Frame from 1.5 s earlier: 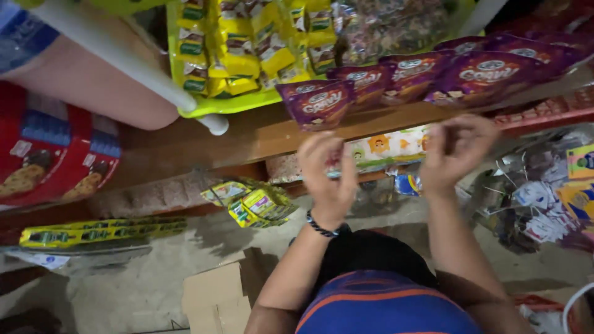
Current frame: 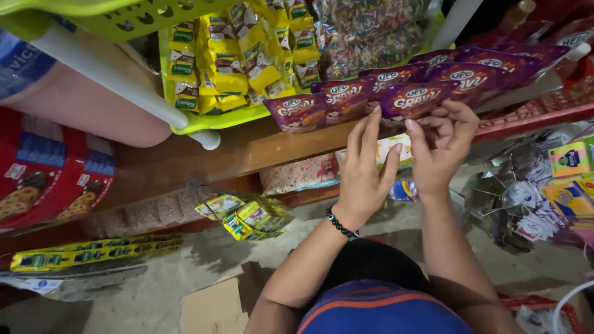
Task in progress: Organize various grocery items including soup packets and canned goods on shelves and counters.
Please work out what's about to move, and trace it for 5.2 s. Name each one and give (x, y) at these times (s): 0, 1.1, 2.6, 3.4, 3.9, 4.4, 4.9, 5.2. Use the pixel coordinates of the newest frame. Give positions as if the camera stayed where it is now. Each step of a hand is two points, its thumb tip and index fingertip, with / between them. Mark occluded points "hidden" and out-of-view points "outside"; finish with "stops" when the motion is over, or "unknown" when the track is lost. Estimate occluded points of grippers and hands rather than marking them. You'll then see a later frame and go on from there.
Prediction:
purple UFC gravy packet: (415, 100) (419, 98) (389, 104) stops
left hand: (398, 148)/(376, 110) (405, 151)/(387, 114) (360, 131)/(345, 119) (362, 130)/(342, 116) (359, 132)/(340, 118) (308, 176)/(285, 175) (272, 273)/(259, 274) (257, 296)/(249, 287)
right hand: (411, 123)/(445, 109) (413, 125)/(444, 118) (389, 126)/(419, 109) (391, 124)/(422, 106) (400, 123)/(428, 106) (426, 136)/(446, 132) (389, 160)/(413, 149) (274, 285)/(272, 283)

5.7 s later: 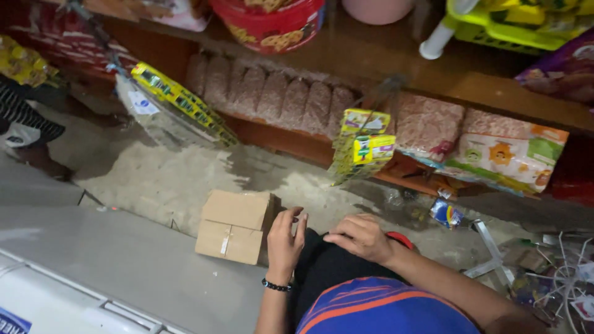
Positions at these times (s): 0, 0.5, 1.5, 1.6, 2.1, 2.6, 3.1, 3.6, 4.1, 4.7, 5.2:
strip of yellow Knorr sachets: (370, 152) (370, 152) (370, 152) (370, 152) (372, 149) (369, 151) (367, 151) (381, 146) (381, 146) hidden hidden
left hand: (306, 217)/(300, 209) (276, 231)/(272, 225) (274, 220)/(272, 213) (292, 208)/(289, 201) (356, 142)/(351, 134) (355, 140)/(352, 138) (360, 149)/(355, 139) (279, 225)/(267, 215) outside (116, 330)/outside outside
right hand: (330, 237)/(331, 231) (304, 249)/(305, 242) (335, 207)/(339, 204) (361, 174)/(362, 170) (367, 154)/(373, 152) (371, 148)/(379, 142) (371, 149)/(375, 135) (313, 166)/(315, 159) (241, 209)/(236, 194) (158, 218)/(152, 206) (65, 183)/(66, 176)

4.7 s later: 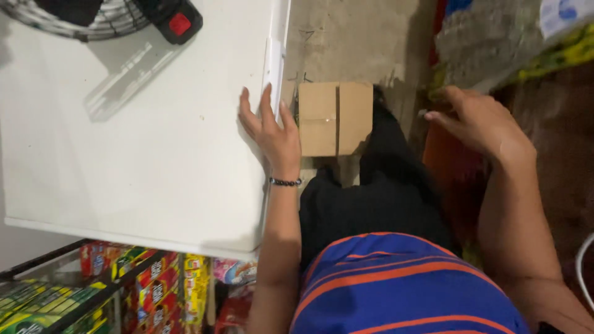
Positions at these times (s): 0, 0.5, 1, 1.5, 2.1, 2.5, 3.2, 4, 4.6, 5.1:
left hand: (284, 106)/(271, 90) (258, 58)/(228, 65) (255, 52)/(227, 52) outside outside outside outside outside outside outside
right hand: (430, 117)/(439, 97) outside outside outside outside outside outside outside outside outside

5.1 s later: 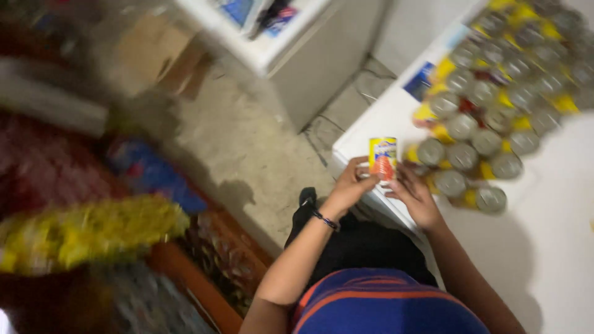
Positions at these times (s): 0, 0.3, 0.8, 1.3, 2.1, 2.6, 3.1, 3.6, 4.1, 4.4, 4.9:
yellow Argentina corned beef can: (383, 160) (354, 170) (250, 265) outside outside outside outside outside stops
left hand: (377, 177)/(371, 158) (360, 184)/(346, 172) (269, 267)/(253, 258) outside outside outside outside outside outside outside (284, 239)/(291, 212)
right hand: (394, 185)/(390, 167) (376, 179)/(367, 169) (279, 243)/(269, 236) outside outside outside outside outside outside outside (288, 249)/(277, 237)

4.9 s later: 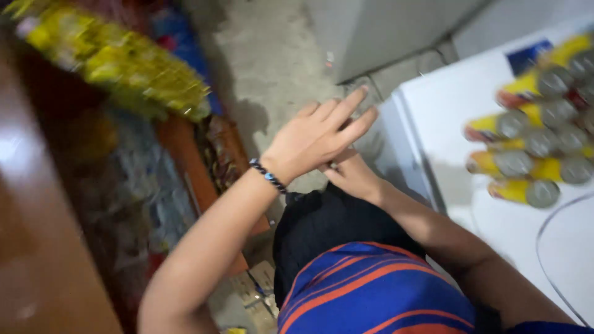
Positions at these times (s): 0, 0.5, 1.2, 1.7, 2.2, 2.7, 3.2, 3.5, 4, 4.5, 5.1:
yellow Argentina corned beef can: (526, 192) (526, 192) (503, 205) (366, 113) (82, 258) outside outside outside outside outside outside
left hand: (340, 144)/(370, 113) (460, 181)/(470, 172) (482, 221)/(486, 192) (368, 150)/(339, 121) (116, 279)/(75, 290) (54, 306)/outside outside outside outside (48, 269)/(15, 259) (210, 187)/(207, 172)
right hand: (322, 167)/(316, 150) (442, 201)/(443, 194) (487, 221)/(501, 215) (389, 142)/(385, 119) (148, 242)/(106, 219) (57, 274)/outside outside outside outside outside (225, 155)/(217, 146)

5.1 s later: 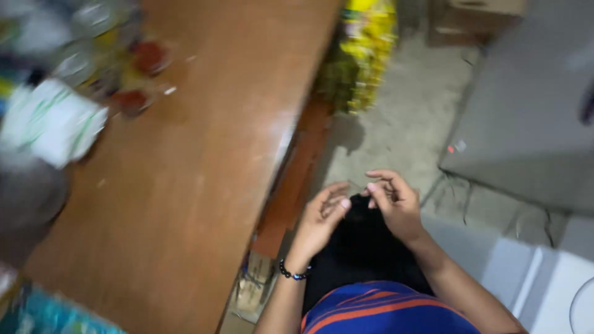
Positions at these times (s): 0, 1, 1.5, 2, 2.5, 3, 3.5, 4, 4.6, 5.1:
yellow Argentina corned beef can: hidden outside outside (576, 329) (448, 198) (274, 145) (209, 69) (158, 3) (153, 7) (158, 18)
left hand: (349, 205)/(350, 187) outside outside outside/(570, 306) (438, 229)/(423, 188) (273, 202)/(235, 179) (249, 114)/(188, 94) (207, 27)/(140, 22) (206, 20)/(130, 19) (284, 35)/(211, 28)
right hand: (374, 186)/(373, 173) outside outside outside (450, 227)/(462, 197) (293, 180)/(284, 141) (238, 87)/(208, 46) (183, 15)/outside (173, 15)/outside (203, 8)/outside

